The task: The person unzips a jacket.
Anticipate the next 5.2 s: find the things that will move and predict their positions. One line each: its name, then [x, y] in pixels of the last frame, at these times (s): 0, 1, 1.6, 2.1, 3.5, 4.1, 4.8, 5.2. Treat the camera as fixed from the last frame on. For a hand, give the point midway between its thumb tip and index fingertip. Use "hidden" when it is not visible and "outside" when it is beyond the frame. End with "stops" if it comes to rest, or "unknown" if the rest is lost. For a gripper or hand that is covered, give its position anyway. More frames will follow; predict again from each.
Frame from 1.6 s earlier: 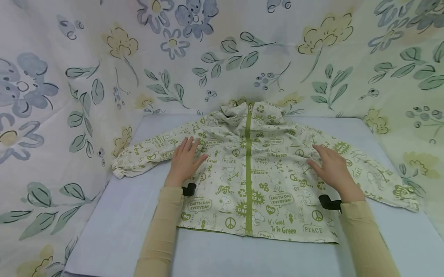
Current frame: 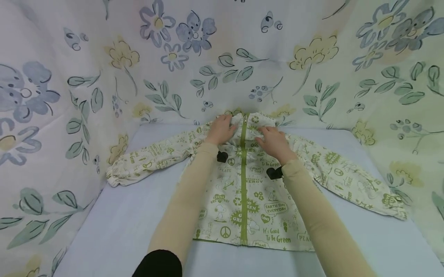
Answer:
left hand: [234, 119] [240, 127] [246, 130] [247, 131] [248, 130] [247, 127] [245, 124] [244, 122]
right hand: [256, 133] [253, 138] [253, 139] [250, 138] [247, 135] [247, 138] stops

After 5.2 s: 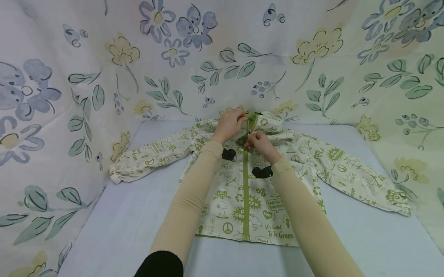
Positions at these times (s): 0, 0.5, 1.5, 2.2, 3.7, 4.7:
left hand: [246, 118] [245, 116] [241, 112] [239, 109] [231, 100] [230, 98]
right hand: [248, 137] [247, 139] [246, 143] [246, 145] stops

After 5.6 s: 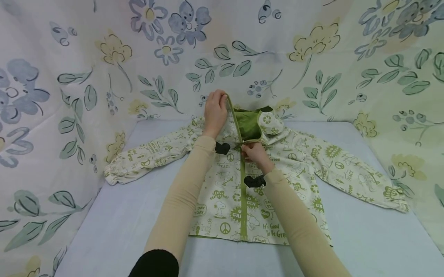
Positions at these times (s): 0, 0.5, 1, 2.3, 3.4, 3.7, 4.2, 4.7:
left hand: [226, 95] [224, 94] [220, 85] [255, 135] [241, 148] [241, 144] [240, 142] [239, 141]
right hand: [242, 148] [242, 148] [243, 159] [244, 159] [244, 158] [244, 156] [247, 162] [246, 166]

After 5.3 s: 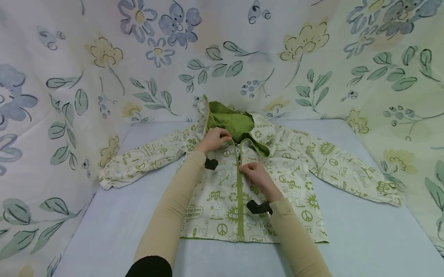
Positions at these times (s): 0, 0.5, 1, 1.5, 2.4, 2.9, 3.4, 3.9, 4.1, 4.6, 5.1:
left hand: [232, 138] [231, 138] [231, 137] [230, 136] [224, 135] [222, 133] [221, 134] [220, 135] stops
right hand: [239, 170] [239, 176] [241, 181] [242, 183] [242, 184] [242, 185] [244, 190] [245, 196] [245, 198] [246, 202] [248, 204]

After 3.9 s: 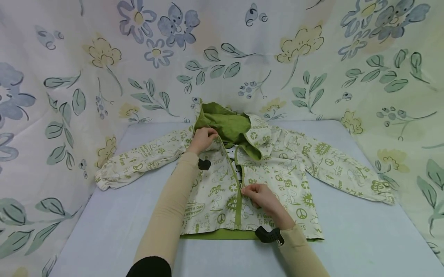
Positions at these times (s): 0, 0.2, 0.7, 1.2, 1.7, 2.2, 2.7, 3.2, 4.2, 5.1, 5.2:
left hand: [218, 136] [218, 135] [216, 136] [215, 136] [213, 135] [214, 138] [236, 155] [244, 181] [241, 190] stops
right hand: [243, 195] [243, 197] [244, 201] [245, 203] [244, 205] [244, 207] [243, 207] [245, 207] [245, 210] [244, 215] [245, 215]

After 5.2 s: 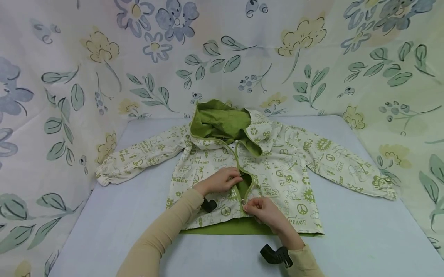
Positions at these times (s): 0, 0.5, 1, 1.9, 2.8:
left hand: [239, 184] [238, 184] [235, 188] [235, 189] [225, 180]

